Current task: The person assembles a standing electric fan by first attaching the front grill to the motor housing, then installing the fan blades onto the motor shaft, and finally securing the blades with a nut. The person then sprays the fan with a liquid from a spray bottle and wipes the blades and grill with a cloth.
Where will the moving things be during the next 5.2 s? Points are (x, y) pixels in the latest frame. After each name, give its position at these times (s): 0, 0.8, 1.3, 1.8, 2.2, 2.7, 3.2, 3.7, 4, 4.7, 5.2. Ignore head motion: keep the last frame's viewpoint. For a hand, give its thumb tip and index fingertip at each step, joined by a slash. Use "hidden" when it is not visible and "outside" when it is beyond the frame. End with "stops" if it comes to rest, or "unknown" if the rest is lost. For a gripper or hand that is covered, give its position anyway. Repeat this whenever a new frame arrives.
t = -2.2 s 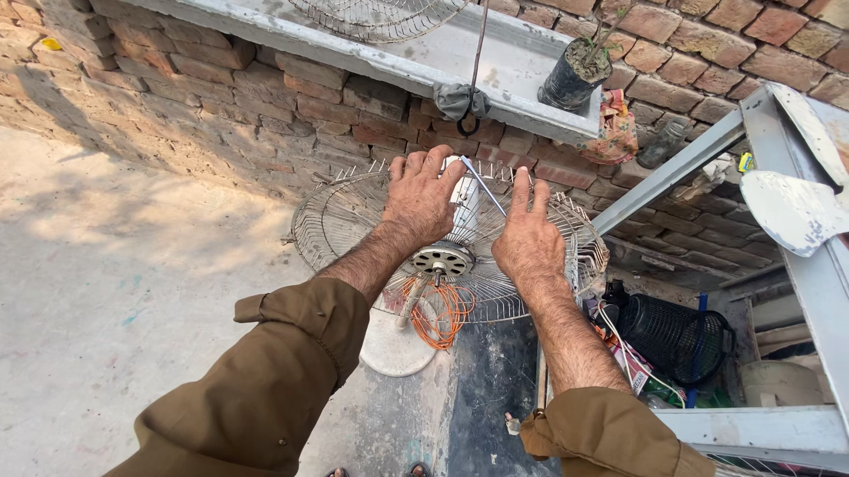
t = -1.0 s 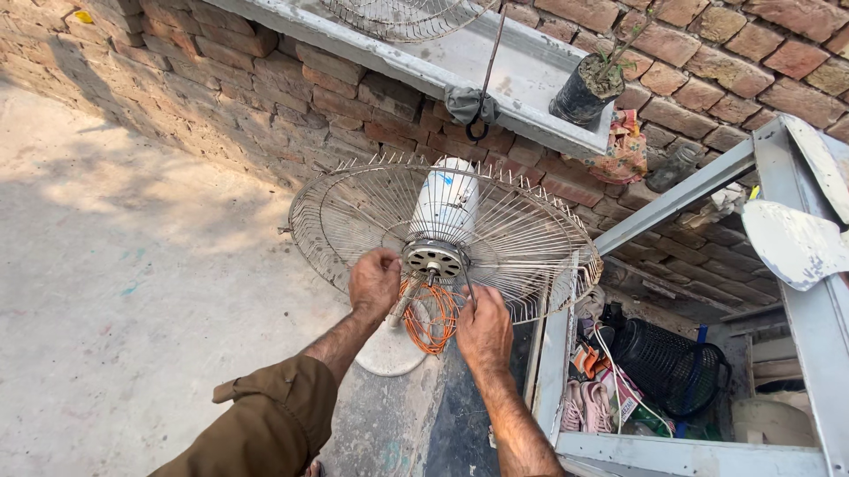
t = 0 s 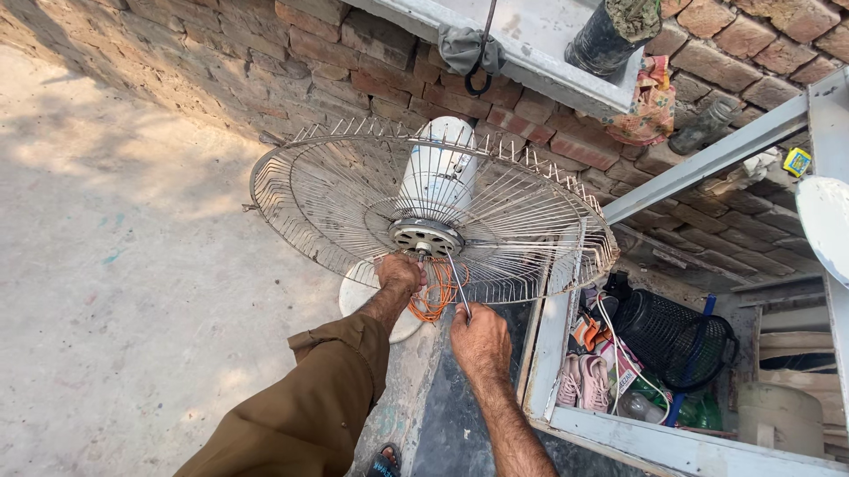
purple-handled screwdriver: (466, 305) (498, 310) (608, 340) outside outside outside outside outside outside outside outside
white four-blade fan propeller: (828, 228) (828, 228) (828, 228) (828, 228) outside outside outside outside outside outside (740, 442)
left hand: (411, 259)/(417, 264) (419, 282)/(413, 269) (565, 303)/(564, 287) (741, 284)/(713, 263) (821, 239)/(794, 238) outside/(834, 258) (819, 339)/(808, 332) (826, 303)/(816, 248) outside/(796, 285) (810, 271)/(789, 295) (608, 286)/(594, 316)
right hand: (460, 309)/(462, 318) (500, 328)/(491, 320) (599, 355)/(593, 347) (802, 395)/(843, 379) outside outside outside outside outside outside outside

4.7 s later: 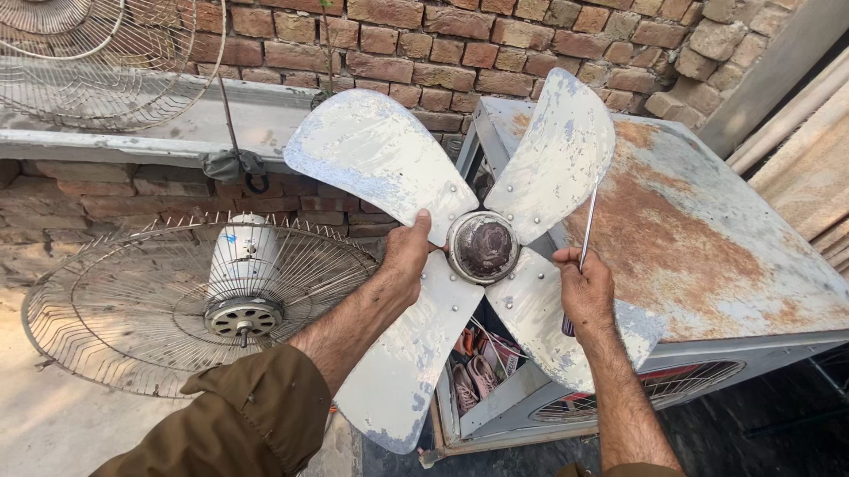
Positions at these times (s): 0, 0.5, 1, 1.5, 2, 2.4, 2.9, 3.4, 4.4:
purple-handled screwdriver: (582, 258) (447, 244) (407, 219) (348, 276) (332, 310) (337, 314) (338, 310) (336, 280) (331, 271)
white four-blade fan propeller: (482, 246) (380, 312) (290, 358) (236, 376) (242, 379) (242, 377) (243, 369) (245, 348) (245, 343)
left hand: (427, 215)/(442, 234) (304, 277)/(319, 303) (216, 334)/(203, 374) (175, 377)/(177, 377) (158, 394)/(166, 383) (67, 389)/(115, 383) (66, 366)/(46, 393) (72, 359)/(82, 368) (73, 340)/(107, 351)
right hand: (570, 265)/(559, 256) (426, 247)/(436, 232) (381, 227)/(427, 176) (318, 285)/(331, 294) (300, 322)/(311, 329) (309, 324)/(319, 332) (310, 319)/(314, 324) (310, 298)/(314, 307) (309, 281)/(314, 290)

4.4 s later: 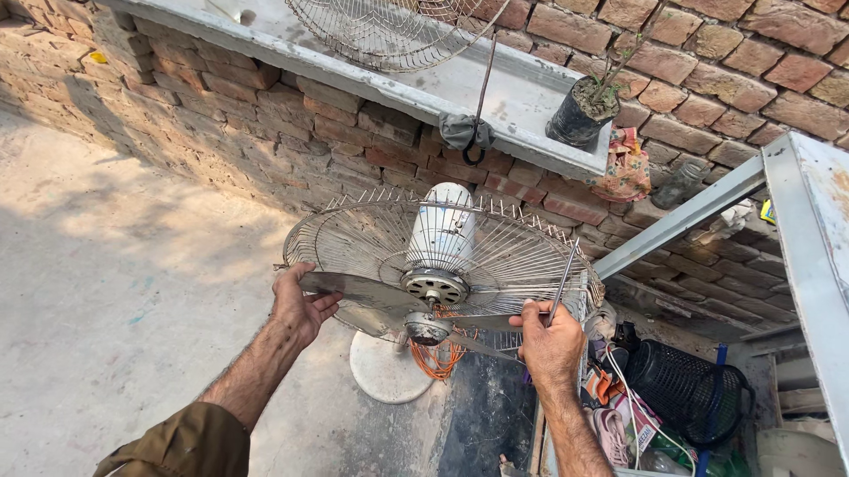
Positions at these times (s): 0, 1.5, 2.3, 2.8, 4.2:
purple-handled screwdriver: (554, 305) (468, 309) (466, 317) (463, 313) (452, 327)
left hand: (308, 266)/(319, 280) (396, 292)/(392, 285) (398, 292)/(391, 288) (396, 297)/(393, 290) (421, 344)/(385, 320)
right hand: (527, 305)/(525, 315) (495, 325)/(494, 312) (497, 325)/(491, 305) (495, 325)/(487, 305) (442, 349)/(456, 324)

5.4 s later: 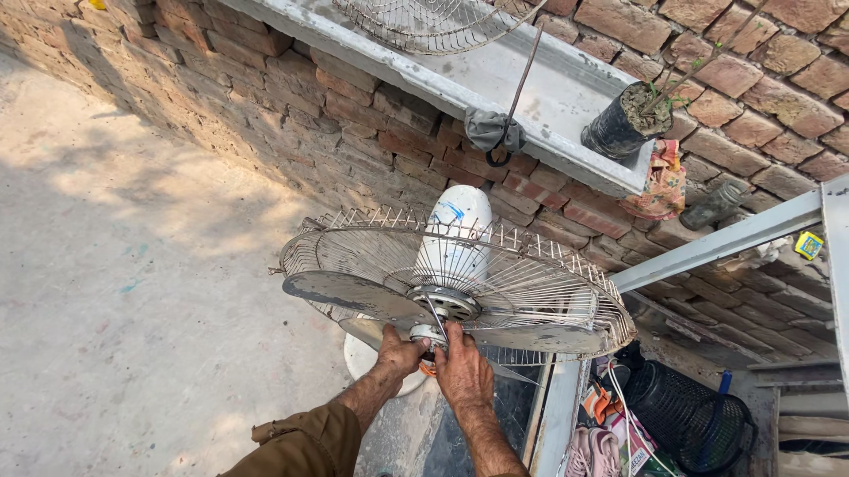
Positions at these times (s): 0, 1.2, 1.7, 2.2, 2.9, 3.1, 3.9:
purple-handled screwdriver: (443, 333) (450, 333) (452, 335) (456, 330) (450, 331) (450, 327) (487, 373)
left hand: (427, 342)/(390, 329) (431, 343)/(395, 327) (432, 343)/(403, 331) (434, 349)/(398, 336) (434, 347)/(410, 342) (434, 344)/(408, 335) (432, 341)/(386, 327)
right hand: (439, 350)/(451, 325) (444, 351)/(457, 326) (445, 352)/(456, 327) (447, 356)/(457, 332) (447, 357)/(455, 333) (445, 352)/(457, 327) (472, 354)/(470, 380)

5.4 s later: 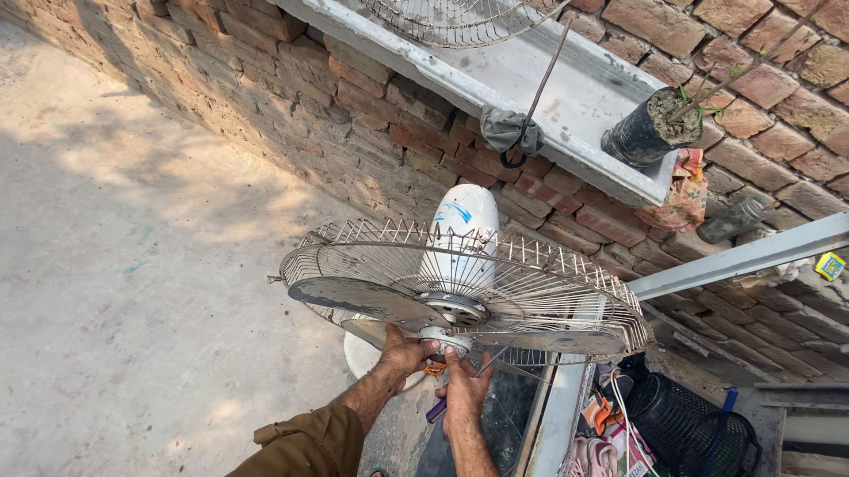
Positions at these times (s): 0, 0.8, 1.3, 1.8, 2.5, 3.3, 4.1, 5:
purple-handled screwdriver: (464, 384) (487, 335) (494, 316) (501, 296) (501, 285) (491, 289) (491, 289) (486, 296)
white four-blade fan propeller: (444, 342) (460, 331) (426, 298) (360, 281) (456, 334) stops
left hand: (433, 344)/(387, 325) (455, 332)/(464, 315) (478, 324)/(488, 311) (479, 317)/(478, 308) (491, 303)/(488, 294) (480, 303)/(482, 292) stops
right hand: (452, 352)/(482, 355) (480, 364)/(493, 332) unknown

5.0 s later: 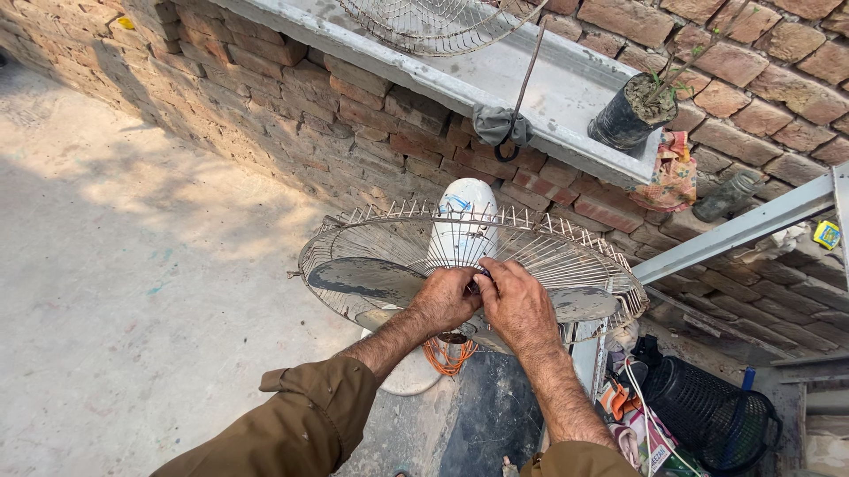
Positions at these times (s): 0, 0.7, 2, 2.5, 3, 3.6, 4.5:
left hand: (479, 293)/(476, 285) (479, 289)/(478, 278) (486, 286)/(483, 276) stops
right hand: (478, 279)/(486, 262) (482, 278)/(489, 262) (492, 280)/(492, 266) (488, 278)/(497, 274) (485, 277)/(501, 276) (490, 280)/(503, 277) (488, 278)/(496, 271)

